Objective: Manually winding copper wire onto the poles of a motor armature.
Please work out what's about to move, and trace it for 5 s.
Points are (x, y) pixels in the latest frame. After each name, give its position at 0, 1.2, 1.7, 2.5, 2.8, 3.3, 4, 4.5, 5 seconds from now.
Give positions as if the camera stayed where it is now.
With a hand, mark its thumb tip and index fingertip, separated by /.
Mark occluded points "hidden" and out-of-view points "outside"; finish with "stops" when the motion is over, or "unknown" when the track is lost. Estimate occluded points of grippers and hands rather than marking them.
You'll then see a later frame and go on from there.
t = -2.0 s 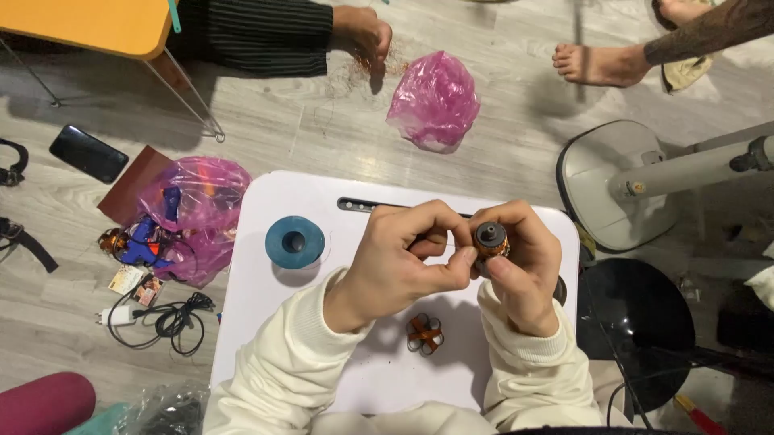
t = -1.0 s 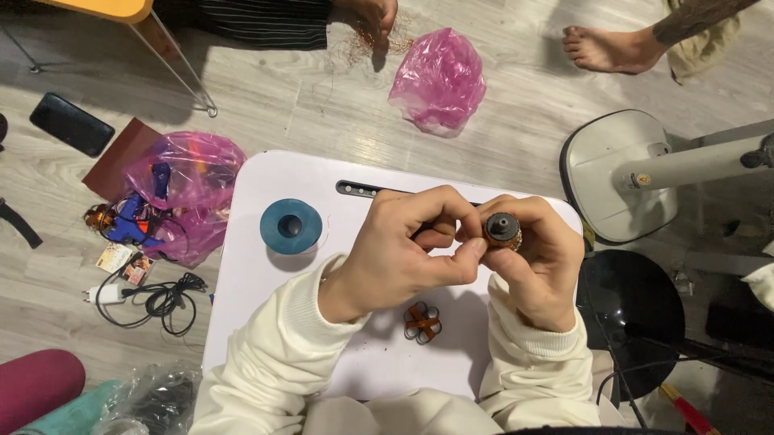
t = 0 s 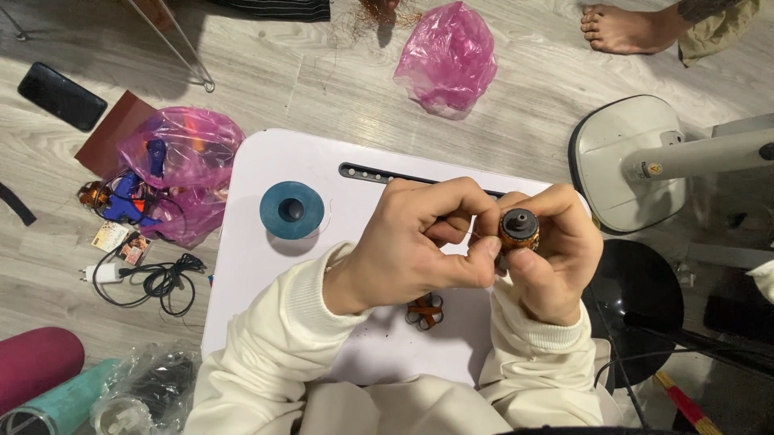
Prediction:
copper-wound motor armature: (519, 230) (521, 241) (522, 241) (534, 232) (534, 230) (541, 224) (547, 225) (526, 227) (515, 225)
left hand: (493, 247)/(490, 244) (492, 257)/(487, 253) (491, 261)/(484, 261) (491, 257)/(492, 252) (491, 260)/(496, 252) (486, 260)/(492, 253) (474, 244)/(478, 236) (493, 256)/(506, 221) (482, 241)/(491, 230)
right hand: (507, 253)/(509, 222) (504, 270)/(505, 233) (497, 264)/(509, 226) (530, 253)/(535, 216) (529, 247)/(538, 214) (508, 238)/(507, 207) (556, 245)/(512, 204) (512, 238)/(511, 201) (499, 239)/(505, 200)

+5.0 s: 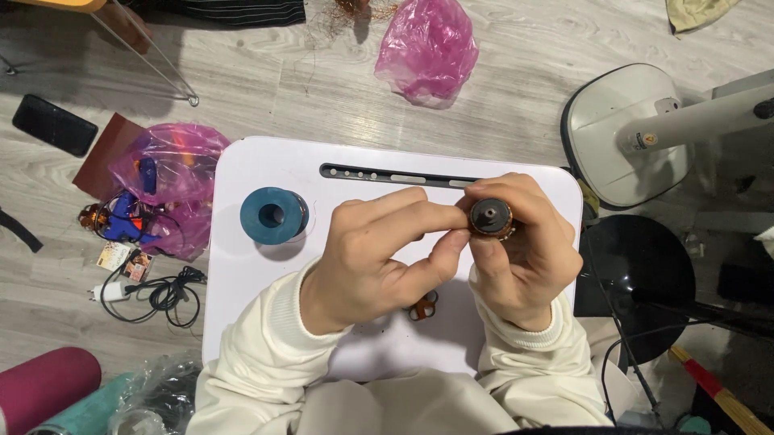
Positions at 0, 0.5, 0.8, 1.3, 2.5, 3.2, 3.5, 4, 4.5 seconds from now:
copper-wound motor armature: (491, 219) (502, 226) (508, 230) (510, 231) (507, 240) (513, 250) (501, 253) (492, 232) (501, 239)
left hand: (456, 238)/(461, 227) (453, 245)/(459, 235) (457, 247)/(463, 237) (454, 252)/(465, 240) (462, 259)/(467, 244) (472, 269)/(472, 253) (461, 267)/(462, 254) (461, 257)/(457, 243) (476, 268)/(466, 254)
right hand: (475, 235)/(481, 192) (471, 246)/(492, 201) (502, 262)/(485, 208) (507, 263)/(483, 212) (516, 262)/(498, 221) (494, 277)/(511, 226) (473, 279)/(508, 238) (477, 255)/(482, 213) (511, 267)/(473, 232)

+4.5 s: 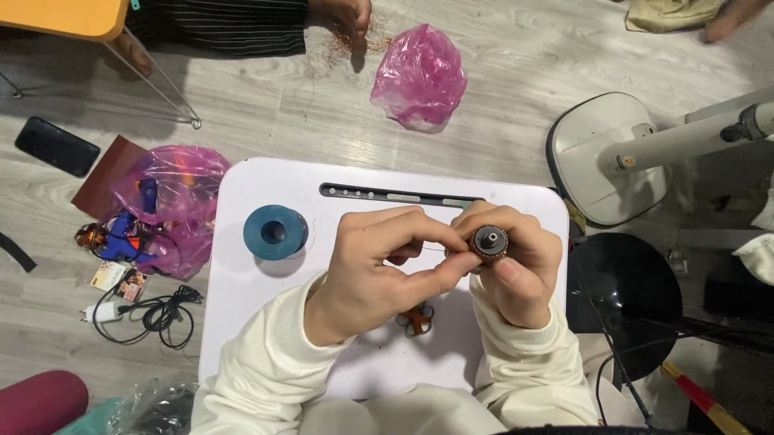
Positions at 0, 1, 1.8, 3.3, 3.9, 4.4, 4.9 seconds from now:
copper-wound motor armature: (489, 244) (479, 250) (482, 272) (482, 237) stops
thin copper wire strand: (434, 249) (434, 252) hidden (447, 235) hidden hidden hidden
left hand: (468, 270)/(458, 255) (458, 274)/(456, 258) (463, 296)/(492, 255) (481, 256)/(474, 225) (468, 256)/(464, 246) stops
right hand: (499, 269)/(463, 240) (482, 268)/(475, 247) (487, 308)/(469, 240) (497, 257)/(460, 224) (483, 250)/(463, 231) stops

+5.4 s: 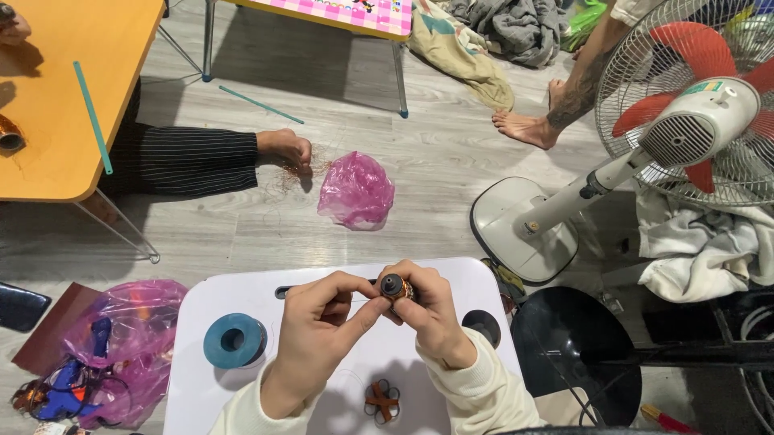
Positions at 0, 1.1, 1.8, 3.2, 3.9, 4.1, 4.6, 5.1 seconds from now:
right hand: (397, 303)/(382, 293) (403, 309)/(385, 304) (406, 312)/(388, 306) (410, 309)/(386, 311) (412, 308)/(386, 311) stops

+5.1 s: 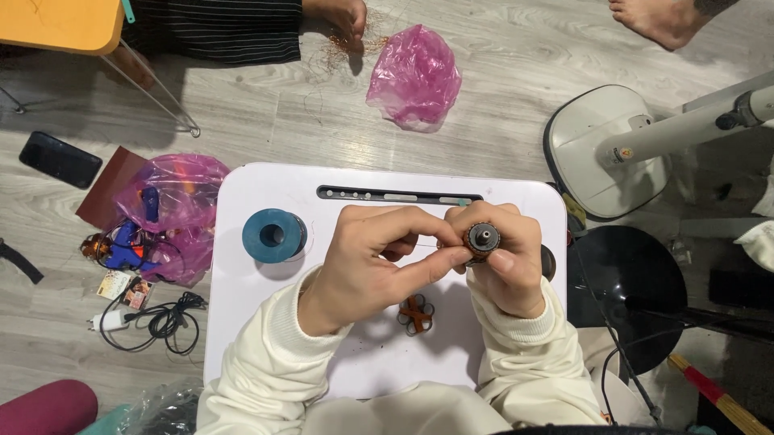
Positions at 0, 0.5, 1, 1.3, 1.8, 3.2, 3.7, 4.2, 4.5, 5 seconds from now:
copper-wound motor armature: (481, 240) (486, 242) (486, 250) (486, 247) (484, 237) (490, 228) (491, 227) (480, 212) (474, 223) (510, 207)
thin copper wire strand: (427, 247) (431, 246) (427, 243) (427, 245) (423, 233) (413, 232) (415, 231) (417, 229) hidden hidden
left hand: (458, 251)/(454, 248) (461, 251)/(457, 248) (460, 265)/(465, 227) (464, 266)/(473, 230) (454, 248)/(455, 231) (443, 237)/(443, 228) (450, 236)/(450, 230) (453, 240)/(459, 213) (440, 230)/(447, 221) (437, 205)/(451, 206)
right hand: (495, 266)/(453, 252) (493, 269)/(458, 259) (500, 269)/(459, 240) (499, 264)/(461, 238) (500, 258)/(461, 233) (481, 256)/(501, 211) (506, 235)/(477, 228) (470, 227)/(460, 208) (457, 231)/(453, 211) (499, 209)/(483, 203)

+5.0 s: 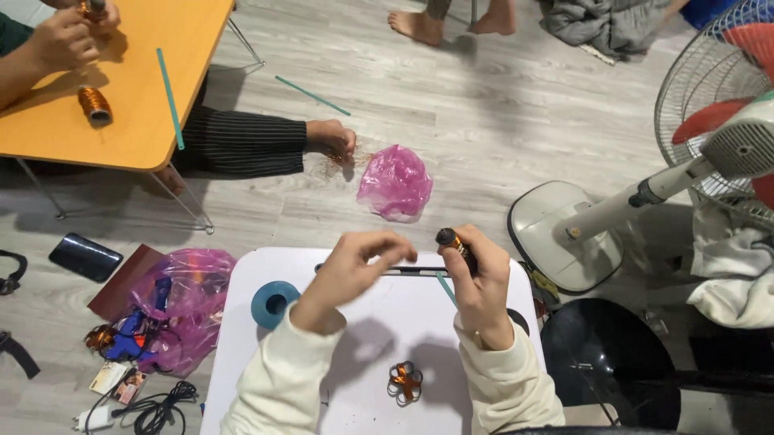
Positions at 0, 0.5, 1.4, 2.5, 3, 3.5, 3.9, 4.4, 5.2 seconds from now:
copper-wound motor armature: (455, 245) (446, 235) (458, 226) (439, 241) (428, 240) (425, 239) (422, 240) (419, 240) (437, 238)
left hand: (404, 250)/(415, 252) (400, 186)/(396, 163) (401, 182)/(397, 171) (443, 252)/(426, 230) (433, 239)/(417, 235) (424, 239)/(416, 231) (425, 239)/(409, 236) (424, 237)/(406, 243) (431, 238)/(419, 234)
right hand: (446, 246)/(436, 245) (435, 232)/(426, 236) (448, 223)/(435, 223) (427, 243)/(420, 237) (416, 241)/(416, 232) (415, 244)/(416, 225) (412, 245)/(416, 228) (411, 244)/(414, 227) (422, 237)/(425, 227)

